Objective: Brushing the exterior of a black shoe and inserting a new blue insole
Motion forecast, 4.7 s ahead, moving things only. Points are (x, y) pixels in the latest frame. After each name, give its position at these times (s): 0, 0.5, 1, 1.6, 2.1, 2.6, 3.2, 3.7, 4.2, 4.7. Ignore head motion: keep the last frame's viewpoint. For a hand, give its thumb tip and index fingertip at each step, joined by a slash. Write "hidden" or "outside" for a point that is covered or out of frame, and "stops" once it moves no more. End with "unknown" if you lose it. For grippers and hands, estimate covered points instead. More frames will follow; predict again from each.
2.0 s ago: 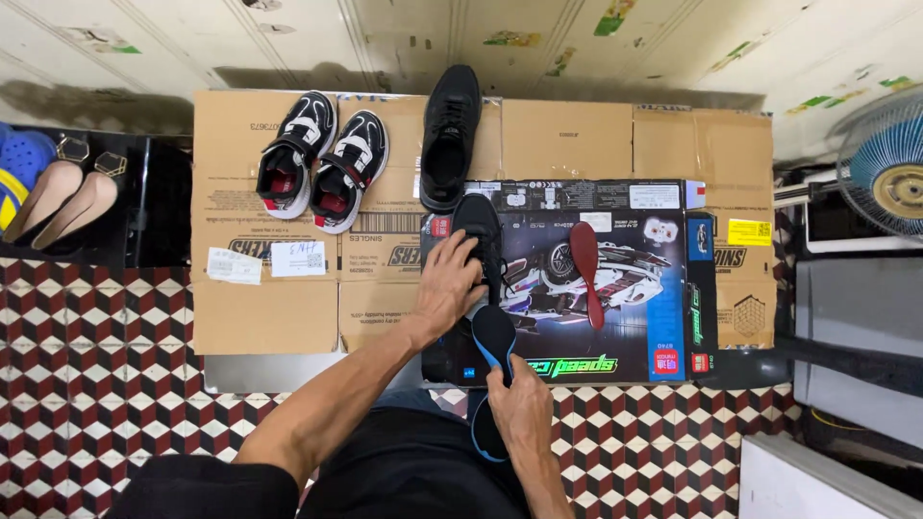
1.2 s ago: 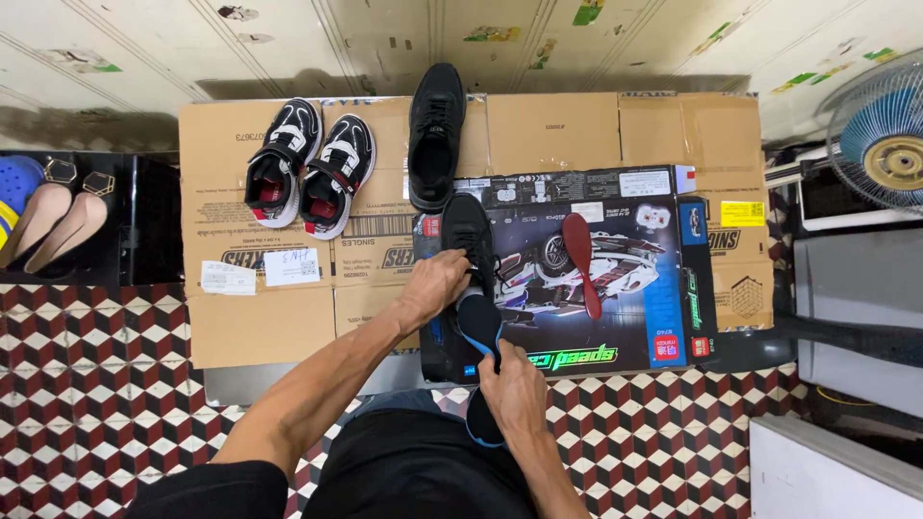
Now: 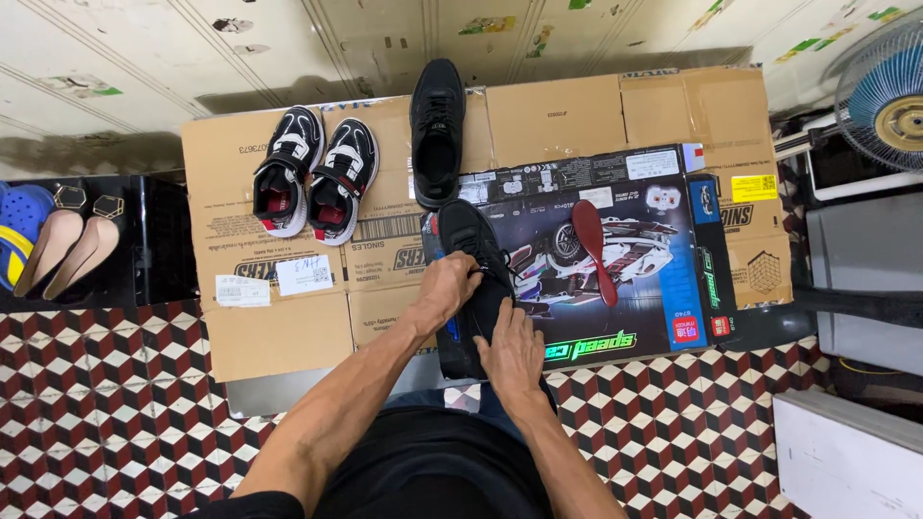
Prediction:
blue and black insole: (492, 320) (507, 332) (499, 349) (503, 352) (501, 366) (488, 307) (500, 298) (502, 295) (496, 293) (490, 291)
right hand: (477, 340)/(506, 300) (500, 306)/(498, 294) (490, 309)/(506, 309) (489, 309)/(501, 302) (492, 305)/(495, 304) (467, 309)/(500, 283) (495, 318)/(525, 302) (505, 310)/(502, 299) (487, 293)/(485, 283) (497, 305)/(503, 288)

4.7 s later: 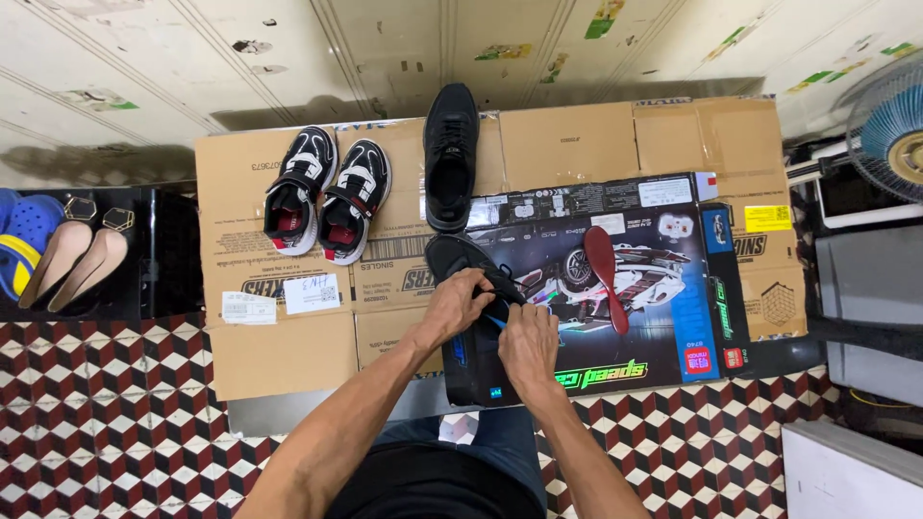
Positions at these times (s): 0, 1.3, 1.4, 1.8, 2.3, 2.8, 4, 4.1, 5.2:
black lace-up sneaker: (479, 280) (487, 282) (473, 281) (448, 275) (421, 283) (400, 322) (205, 456) (207, 455) (230, 348)
blue and black insole: (500, 317) (495, 344) (498, 328) (551, 334) (563, 328) (517, 333) (347, 468) (348, 468) (376, 410)
left hand: (493, 296)/(487, 291) (500, 288)/(493, 276) (460, 278)/(450, 264) (413, 285)/(445, 265) (423, 313)/(421, 287) (429, 363)/(389, 310) outside/(213, 443) outside/(212, 441) (234, 407)/(258, 349)
right hand: (507, 331)/(514, 314) (517, 302)/(511, 284) (522, 289)/(512, 267) (523, 265)/(494, 247) (551, 373)/(530, 305) (506, 369)/(491, 327) (271, 502)/(265, 472) (268, 498)/(266, 471) (246, 400)/(251, 394)

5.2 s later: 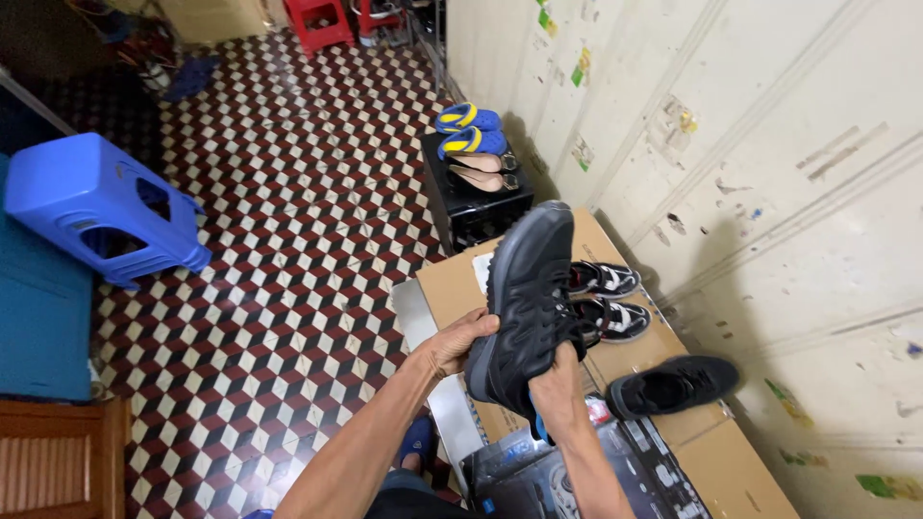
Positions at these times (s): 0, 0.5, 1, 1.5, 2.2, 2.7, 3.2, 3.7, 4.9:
black lace-up sneaker: (526, 306) (509, 301) (499, 310) (499, 316) (542, 343) (534, 343) (507, 309) (528, 307) (528, 320)
blue and black insole: (539, 424) (527, 428) (520, 420) (509, 423) (540, 455) (549, 474) hidden hidden hidden
left hand: (498, 321)/(518, 319) (488, 310)/(507, 304) (481, 324)/(492, 325) (478, 314)/(489, 324) (522, 340)/(526, 349) (521, 348)/(526, 356) (483, 313)/(512, 324) (496, 312)/(522, 303) (510, 300)/(551, 317)
right hand: (529, 335)/(521, 333) (495, 322)/(487, 302) (502, 305)/(495, 290) (527, 325)/(520, 307) (550, 356)/(543, 333) (489, 346)/(481, 313) (517, 376)/(514, 356) (472, 416)/(497, 399) (595, 321)/(606, 290)

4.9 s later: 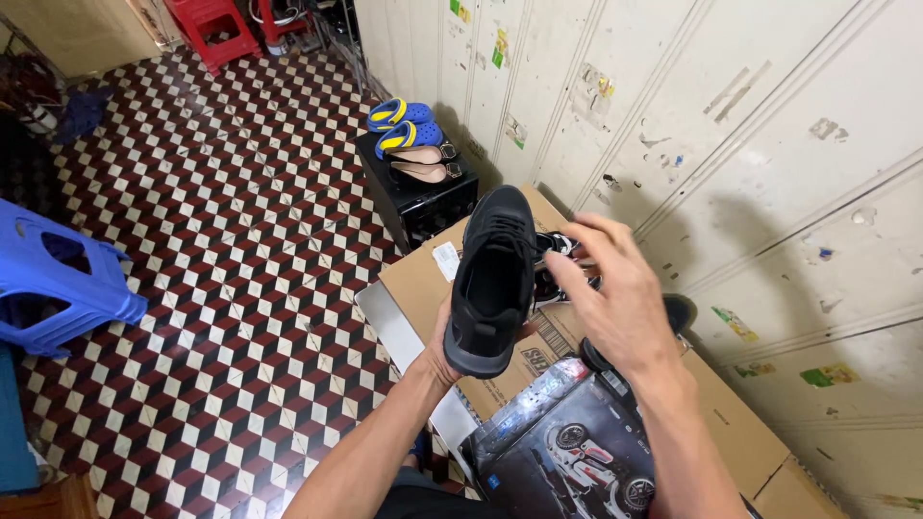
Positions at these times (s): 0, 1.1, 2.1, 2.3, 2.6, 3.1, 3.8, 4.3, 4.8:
black lace-up sneaker: (492, 281) (495, 267) (476, 253) (495, 279) (528, 356) (541, 420) (550, 418) (541, 415) (555, 412)
left hand: (472, 265)/(513, 274) (492, 326)/(484, 325) (498, 320)/(487, 319) (505, 344)/(492, 341) (527, 403)/(517, 401) (553, 459)/(542, 448) (571, 435)/(552, 437) (559, 444)/(546, 439) (566, 414)/(569, 440)
right hand: (551, 263)/(557, 234) (493, 281)/(506, 277) (463, 280)/(479, 254) (487, 307)/(505, 284) (536, 374)/(548, 357) (624, 450)/(622, 436) (576, 428)/(573, 432) (573, 410)/(570, 414) (584, 417)/(582, 407)

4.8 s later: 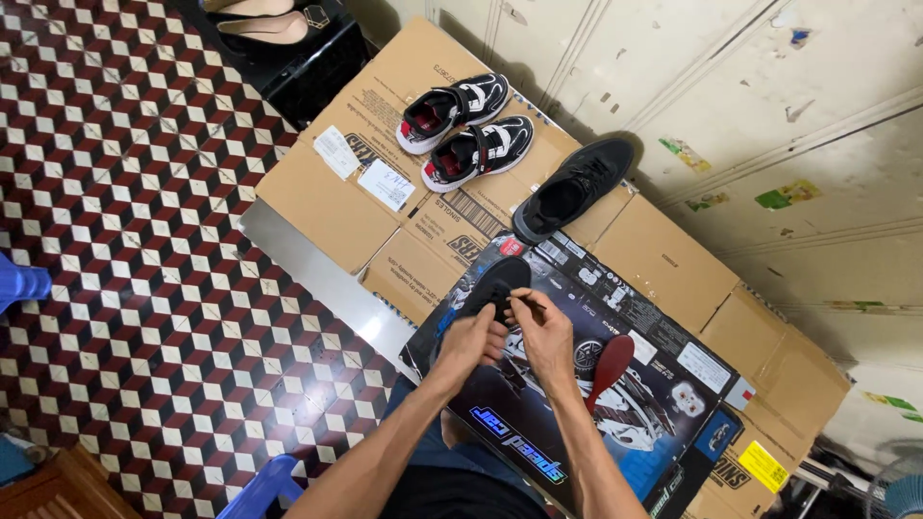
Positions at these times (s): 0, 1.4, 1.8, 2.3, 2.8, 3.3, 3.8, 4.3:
black lace-up sneaker: (483, 306) (495, 306) (515, 317) (484, 301) (480, 293) stops
left hand: (496, 304)/(507, 328) (502, 334)/(490, 351) (498, 328)/(485, 329) (475, 308)/(471, 321) (468, 297)/(463, 295) (467, 286)/(463, 282) (474, 280)/(466, 286) (475, 282)/(468, 283)
right hand: (514, 303)/(511, 292) (474, 380)/(468, 373) (455, 364)/(449, 363) (469, 350)/(465, 346) (484, 331)/(483, 333) (488, 265)/(487, 258) (477, 265)/(475, 250) (486, 268)/(492, 245)

